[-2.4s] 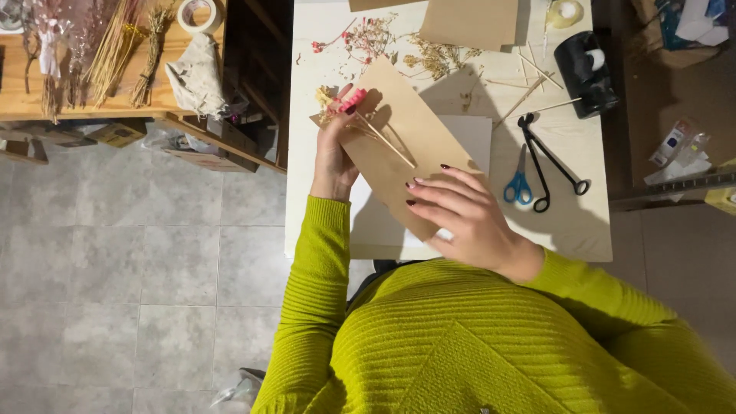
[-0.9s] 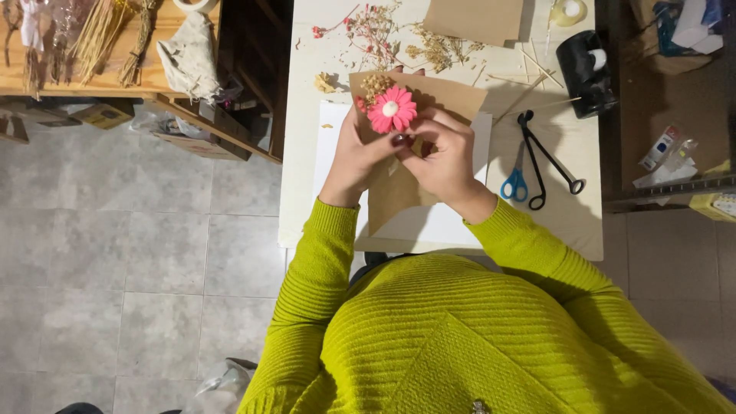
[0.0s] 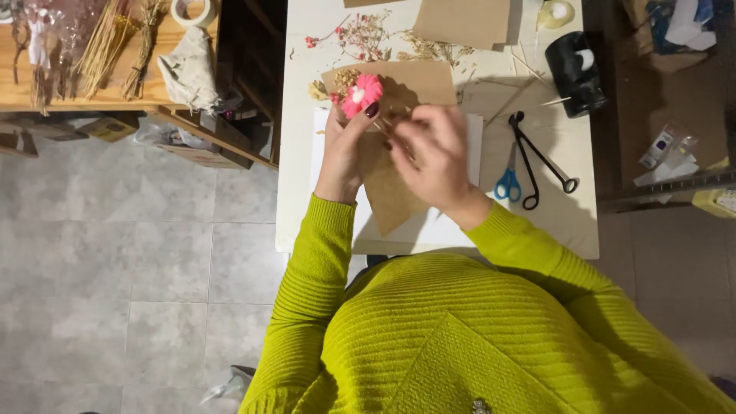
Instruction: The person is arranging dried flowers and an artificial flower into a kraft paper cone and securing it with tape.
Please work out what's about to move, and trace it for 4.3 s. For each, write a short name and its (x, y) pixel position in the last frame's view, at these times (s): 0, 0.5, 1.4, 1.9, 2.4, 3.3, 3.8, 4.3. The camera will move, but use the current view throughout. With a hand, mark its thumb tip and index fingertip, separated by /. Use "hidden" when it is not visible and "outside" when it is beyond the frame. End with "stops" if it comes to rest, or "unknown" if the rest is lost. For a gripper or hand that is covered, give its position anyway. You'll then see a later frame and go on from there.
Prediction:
pink flower and dried sprig bunch: (360, 95) (367, 117) (394, 117) (388, 110) (384, 128) (380, 139) (378, 138) (374, 137)
kraft paper wrapping sheet: (393, 149) (395, 167) (402, 168) (407, 159) (396, 185) (399, 191) (400, 191) (393, 196)
left hand: (371, 110)/(371, 83) (369, 122)/(367, 116) (380, 132)/(391, 119) (396, 134)/(393, 117) (385, 147)/(385, 128) (379, 182)/(378, 166) (390, 185)/(382, 159) (395, 190)/(383, 162)
right hand: (392, 146)/(391, 130) (423, 163)/(419, 160) (398, 144)/(401, 139) (401, 147)/(405, 137) (425, 150)/(424, 141) (420, 156)/(423, 154) (419, 146)/(434, 158) (378, 157)/(391, 159)

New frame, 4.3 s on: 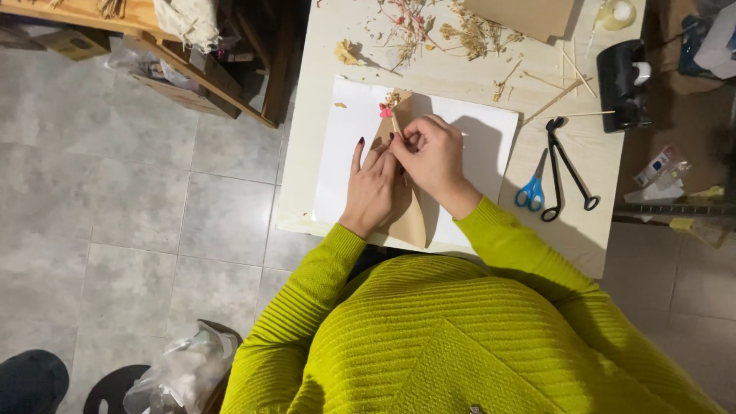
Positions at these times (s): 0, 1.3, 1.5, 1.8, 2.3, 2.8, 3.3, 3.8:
pink flower and dried sprig bunch: (390, 109) (392, 107) (391, 106) (387, 105) hidden hidden hidden (389, 87)
kraft paper wrapping sheet: (403, 178) (404, 181) (405, 175) (406, 173) (400, 170) (381, 157) (383, 153) (390, 154)
left hand: (404, 172)/(395, 138) (401, 170)/(400, 163) (400, 169)/(398, 168) (400, 169)/(396, 169) (393, 170)/(386, 169) (411, 186)/(400, 186) (405, 179)/(398, 178) (409, 179)/(398, 178)
right hand: (394, 134)/(408, 139) (395, 133)/(403, 136) (407, 126)/(412, 126) (426, 131)/(401, 129) (417, 123)/(388, 129) (396, 116)/(391, 116) (406, 111)/(386, 116) (409, 148)/(418, 137)

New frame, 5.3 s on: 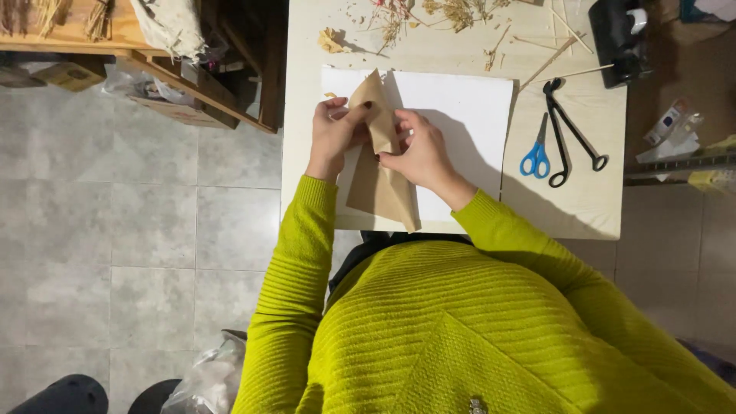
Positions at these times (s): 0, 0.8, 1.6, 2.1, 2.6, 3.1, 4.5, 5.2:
pink flower and dried sprig bunch: hidden hidden (351, 49) (339, 72) (343, 72) (367, 85) (377, 109) (349, 77)
kraft paper wrapping sheet: (382, 155) (401, 80) (388, 109) (389, 121) (392, 127) (406, 163) (402, 178) (394, 125)
left hand: (365, 104)/(343, 100) (370, 86)/(360, 33) (398, 78)/(391, 44) (372, 83)/(380, 63) (394, 122)/(393, 71) (393, 152)/(406, 95) (396, 162)/(416, 99) (394, 106)/(371, 54)
right hand: (381, 157)/(398, 112) (400, 128)/(403, 78) (421, 138)/(431, 122) (420, 124)/(430, 118) (424, 120)/(434, 106) (406, 128)/(393, 119) (428, 138)/(415, 129) (450, 122)/(450, 102)

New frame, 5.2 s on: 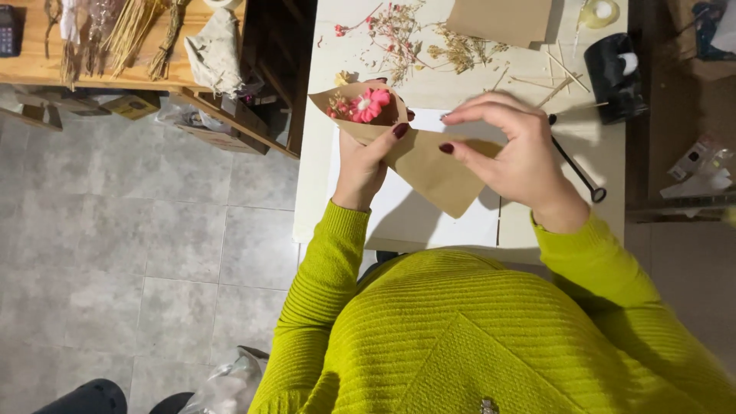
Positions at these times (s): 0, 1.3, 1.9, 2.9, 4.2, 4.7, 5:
pink flower and dried sprig bunch: (363, 106) (359, 106) (355, 115) (346, 129) (396, 81) (450, 89) (450, 103)
kraft paper wrapping sheet: (403, 146) (400, 147) (400, 152) (395, 162) (419, 123) (441, 129) (437, 133)
left hand: (402, 129)/(383, 88) (394, 123)/(370, 77) (379, 143)/(383, 93) (373, 155)/(378, 113) (447, 151)/(430, 101) (452, 161)/(429, 113) (426, 170)/(419, 110)
right hand: (450, 142)/(449, 124) (406, 125)/(395, 114) (428, 134)/(437, 126) (441, 164)/(426, 164) (435, 160)/(430, 146) (410, 190)/(405, 168) (485, 130)/(491, 118)

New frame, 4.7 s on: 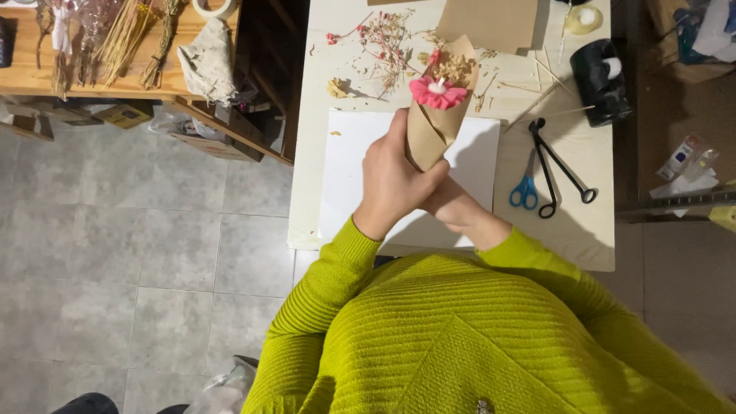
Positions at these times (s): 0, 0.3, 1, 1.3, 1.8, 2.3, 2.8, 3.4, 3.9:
pink flower and dried sprig bunch: (439, 89) (440, 102) (445, 119) (442, 116) (448, 124) (447, 120) (445, 116) (448, 112) (455, 117)
kraft paper wrapping sheet: (431, 129) (427, 133) (428, 144) (431, 143) (425, 147) (423, 146) (430, 148) (431, 144) (438, 147)
left hand: (442, 160)/(419, 112) (418, 169)/(409, 110) (416, 179)/(416, 121) (417, 180)/(413, 119) (419, 179)/(412, 119) (410, 174)/(411, 120) (424, 177)/(420, 122) (429, 176)/(420, 111) (436, 179)/(430, 120)
right hand: (403, 189)/(398, 168) (474, 128)/(479, 116) (448, 136)/(442, 123) (453, 132)/(446, 121) (440, 130)/(449, 130) (431, 127)/(440, 133) (446, 162)/(443, 136) (473, 120)/(484, 99) (465, 134)/(489, 127)

